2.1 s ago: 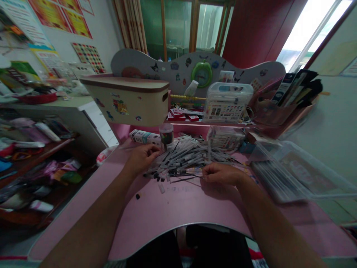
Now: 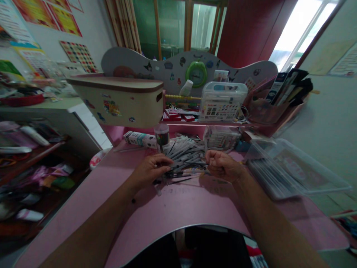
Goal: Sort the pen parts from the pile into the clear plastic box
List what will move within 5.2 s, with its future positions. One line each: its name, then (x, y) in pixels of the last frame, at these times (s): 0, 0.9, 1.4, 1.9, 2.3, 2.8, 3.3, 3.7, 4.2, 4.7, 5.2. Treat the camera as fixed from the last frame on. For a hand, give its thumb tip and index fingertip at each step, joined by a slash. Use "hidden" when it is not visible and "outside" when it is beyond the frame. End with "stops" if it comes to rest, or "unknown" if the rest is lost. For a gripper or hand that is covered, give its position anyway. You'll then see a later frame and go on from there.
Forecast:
translucent pen barrel: (166, 164) (171, 183) (174, 183) (184, 172) (184, 171) (184, 172) (184, 173) (185, 173) (185, 173) (181, 172) (180, 171)
left hand: (170, 168)/(174, 166) (179, 176)/(181, 151) (181, 180)/(186, 161) (183, 184)/(191, 179) (182, 181)/(191, 178) (180, 178)/(186, 179) (180, 179)/(187, 177) (182, 180)/(188, 180) (182, 181)/(187, 182) (178, 175)/(181, 177) (177, 175)/(180, 175)
right hand: (211, 165)/(209, 161) (203, 172)/(200, 161) (195, 162)/(195, 164) (193, 167)/(190, 164) (192, 169)/(189, 168) (191, 168)/(189, 171) (191, 173)/(190, 169) (191, 172)/(193, 173) (193, 174)/(193, 174) (198, 165)/(199, 168) (198, 167)/(199, 169)

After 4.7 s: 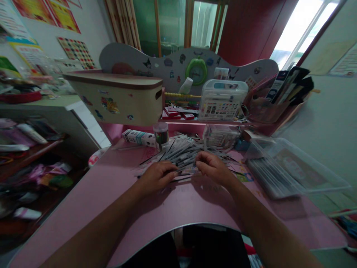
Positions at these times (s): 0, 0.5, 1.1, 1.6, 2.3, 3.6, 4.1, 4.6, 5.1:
translucent pen barrel: (180, 170) (179, 170) (168, 160) (158, 155) (159, 156) (168, 158) (172, 160) stops
left hand: (177, 174)/(180, 176) (176, 173)/(179, 174) (172, 162)/(174, 161) (172, 159)/(167, 158) (171, 157)/(168, 157) (167, 156)/(168, 155) (172, 158)/(172, 157) (177, 160)/(174, 159) (178, 161)/(175, 160)
right hand: (197, 164)/(198, 167) (197, 166)/(198, 167) (197, 160)/(195, 163) (189, 166)/(184, 164) (188, 166)/(185, 166) (189, 161)/(192, 160) (186, 165)/(188, 162) stops

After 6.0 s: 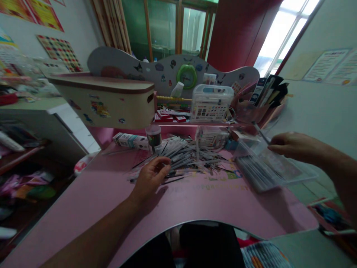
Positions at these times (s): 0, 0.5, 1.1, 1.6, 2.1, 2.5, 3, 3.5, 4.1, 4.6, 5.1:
translucent pen barrel: (263, 136) (267, 161) hidden hidden hidden hidden hidden hidden hidden hidden hidden
translucent pen barrel: hidden hidden hidden hidden hidden (178, 167) (155, 155) (151, 158) (152, 157) (161, 163) (162, 164)
thin black pen refill: (173, 180) (173, 180) (173, 180) (173, 180) (173, 180) (173, 180) (173, 180) (179, 174) (179, 171) (176, 171) hidden
left hand: (172, 166)/(170, 163) (171, 167)/(170, 163) (167, 164)/(166, 160) (164, 161)/(164, 158) (163, 162)/(164, 159) (174, 173)/(176, 164) (165, 161)/(161, 157) (157, 155)/(156, 158) (159, 156)/(157, 157) (165, 161)/(162, 160) (164, 162)/(163, 162)
right hand: (268, 151)/(273, 155) (267, 137)/(270, 132) (250, 150)/(258, 154) (203, 161)/(199, 163) (204, 161)/(202, 163) (189, 163)/(188, 162) (185, 178)/(184, 183) (194, 180)/(193, 180) (193, 180)/(191, 177) (186, 176)/(183, 171) (179, 172)/(180, 174)

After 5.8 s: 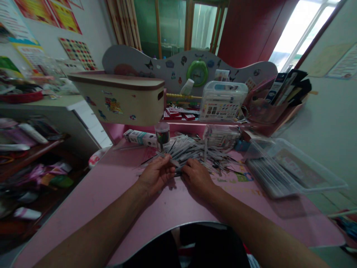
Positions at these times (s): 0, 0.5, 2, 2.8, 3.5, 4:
left hand: (170, 157)/(170, 159) (171, 158)/(171, 159) (175, 161)/(173, 159) (178, 161)/(174, 159) stops
right hand: (184, 174)/(183, 176) (183, 173)/(181, 175) (188, 171)/(189, 168) (190, 169)/(190, 168) (190, 167)/(191, 162) (191, 168)/(190, 168)

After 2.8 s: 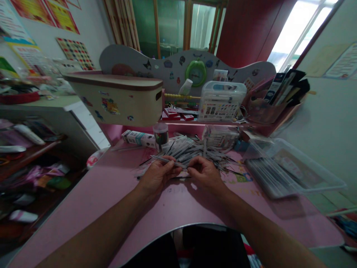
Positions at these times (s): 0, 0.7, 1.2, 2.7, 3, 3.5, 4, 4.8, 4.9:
translucent pen barrel: (168, 162) (169, 162) (170, 163) (170, 164) (171, 164) (163, 160) (168, 165) (172, 173) (174, 173)
left hand: (176, 162)/(173, 160) (177, 163)/(174, 161) (177, 164)/(175, 161) (178, 165)/(177, 163) (180, 167)/(178, 164) (169, 159)/(169, 157) (173, 160)/(175, 163) (177, 164)/(180, 169) (178, 166)/(182, 171)

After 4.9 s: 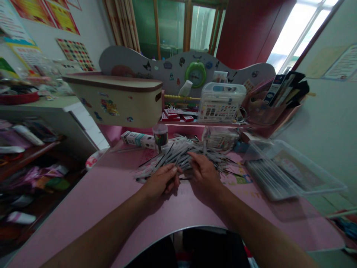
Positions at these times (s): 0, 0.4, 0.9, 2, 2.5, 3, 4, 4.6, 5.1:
translucent pen barrel: (173, 174) (185, 170) (187, 171) (186, 173) (186, 171) (196, 171) (280, 166) hidden hidden
left hand: (178, 168)/(181, 172) (184, 174)/(188, 181) (185, 176)/(186, 182) (183, 177)/(186, 182) (184, 176)/(186, 180) (178, 175)/(184, 165) (177, 173)/(182, 168) (166, 161)/(170, 157) (156, 153)/(160, 152)
right hand: (191, 165)/(185, 157) (195, 158)/(196, 157) (193, 163)/(192, 164) (191, 165)/(189, 170) (188, 175)/(187, 175) (207, 173)/(207, 178) (289, 138)/(287, 135) (279, 151)/(285, 157) (197, 173)/(193, 176)

